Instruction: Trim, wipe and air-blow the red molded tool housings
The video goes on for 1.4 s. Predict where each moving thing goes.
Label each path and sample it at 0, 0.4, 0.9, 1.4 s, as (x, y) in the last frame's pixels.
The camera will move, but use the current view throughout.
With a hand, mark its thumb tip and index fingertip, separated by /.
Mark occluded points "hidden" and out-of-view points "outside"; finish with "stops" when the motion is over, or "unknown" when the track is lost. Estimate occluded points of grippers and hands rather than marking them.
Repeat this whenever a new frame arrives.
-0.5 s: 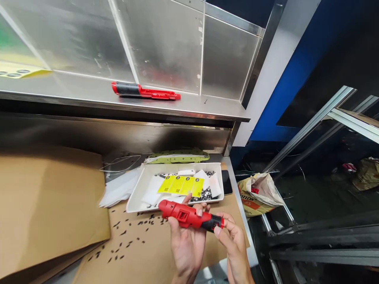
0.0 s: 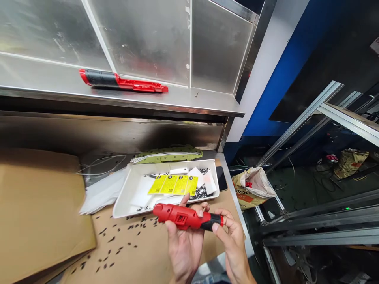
red and black tool housing: (188, 218) (186, 236) (186, 211) (195, 203)
left hand: (169, 220)/(186, 197) (173, 253)/(187, 212) (170, 206)/(182, 189) (196, 209)/(191, 194)
right hand: (214, 224)/(208, 224) (211, 224)/(206, 222) (235, 209)/(231, 203) (209, 222)/(202, 221)

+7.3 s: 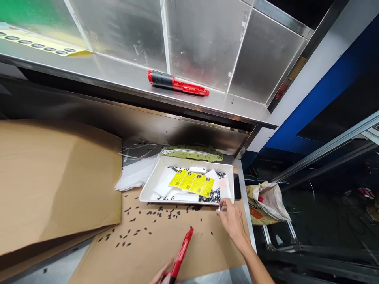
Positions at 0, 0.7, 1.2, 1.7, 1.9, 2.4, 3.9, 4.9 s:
red and black tool housing: hidden hidden (235, 253) (230, 254) (231, 254) (232, 251) (241, 245) (230, 253)
white sponge block: (224, 188) (223, 181) (269, 251) (249, 240) (248, 239) (243, 242) (237, 256) (243, 251)
right hand: (220, 211)/(218, 204) (225, 184)/(226, 178) (266, 244)/(267, 230) (244, 248)/(245, 230) (245, 248)/(247, 229) (239, 257)/(237, 240) (241, 252)/(239, 237) (243, 251)/(243, 236)

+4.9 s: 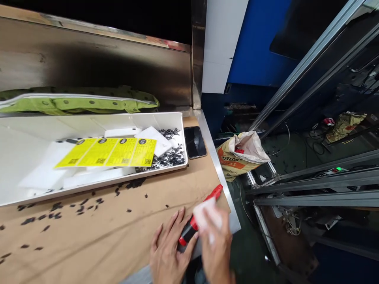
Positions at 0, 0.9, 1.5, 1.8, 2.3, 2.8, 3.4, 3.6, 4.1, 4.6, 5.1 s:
red and black tool housing: (195, 221) (202, 215) (197, 209) (195, 210) (200, 212) (199, 211) (193, 216) (195, 212) (195, 213) (192, 215) (197, 210)
white sponge block: (207, 216) (226, 198) (238, 208) (227, 203) (226, 202) (224, 197) (215, 212) (223, 199) (216, 206) (211, 211) (226, 198)
left hand: (193, 233)/(189, 216) (192, 232)/(191, 215) (178, 233)/(186, 214) (190, 228)/(179, 207) (191, 228)/(192, 215) (191, 226)/(189, 209) (189, 229)/(170, 208) (188, 228)/(168, 208) (189, 229)/(165, 210) (187, 228)/(162, 208) (194, 225)/(190, 205)
right hand: (209, 214)/(208, 197) (223, 218)/(214, 204) (233, 215)/(230, 201) (224, 211)/(222, 196) (223, 208)/(220, 195) (220, 208)/(217, 194) (216, 216)/(208, 203) (215, 216)/(209, 204) (216, 219)/(205, 207) (212, 212)/(205, 200) (223, 205)/(220, 192)

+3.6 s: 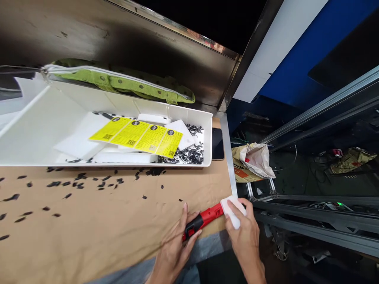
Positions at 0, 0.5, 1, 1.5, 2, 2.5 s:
red and black tool housing: (207, 216) (206, 218) (204, 219) (208, 214) (214, 208) (214, 208)
white sponge block: (233, 210) (225, 216) (221, 220) (235, 209) (230, 212) (229, 199)
left hand: (196, 231)/(184, 206) (197, 232)/(181, 207) (196, 230)/(179, 204) (203, 229)/(203, 208) (212, 210)/(214, 204) (212, 210)/(214, 205)
right hand: (223, 226)/(218, 211) (224, 228)/(215, 213) (221, 220)/(216, 206) (232, 215)/(230, 201) (229, 215)/(225, 201) (229, 211)/(222, 198)

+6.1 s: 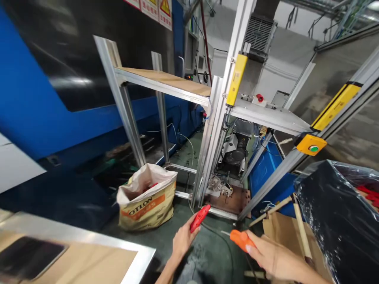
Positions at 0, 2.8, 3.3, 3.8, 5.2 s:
red and black tool housing: hidden (174, 240) (131, 266) outside hidden
orange air blow gun: hidden (246, 150) (231, 125) hidden hidden

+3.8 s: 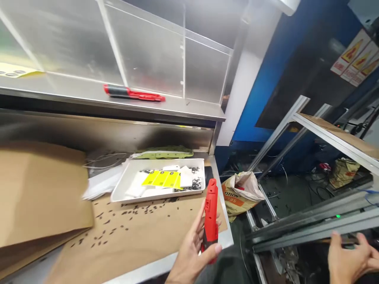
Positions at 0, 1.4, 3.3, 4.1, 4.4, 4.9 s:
red and black tool housing: (211, 219) (138, 193) (164, 183) (169, 196) (171, 200) (176, 196)
white foam sleeve: hidden hidden (130, 178) (144, 187) (148, 187) (153, 183)
left hand: (220, 242)/(206, 204) (104, 206)/(131, 195) (148, 183)/(144, 187) (162, 188)/(161, 192) (163, 188)/(164, 192) (171, 186)/(171, 186)
right hand: (333, 226)/(358, 226) (148, 207)/(144, 210) (187, 186)/(180, 181) (184, 201)/(179, 197) (186, 202)/(178, 198) (181, 199)/(176, 194)

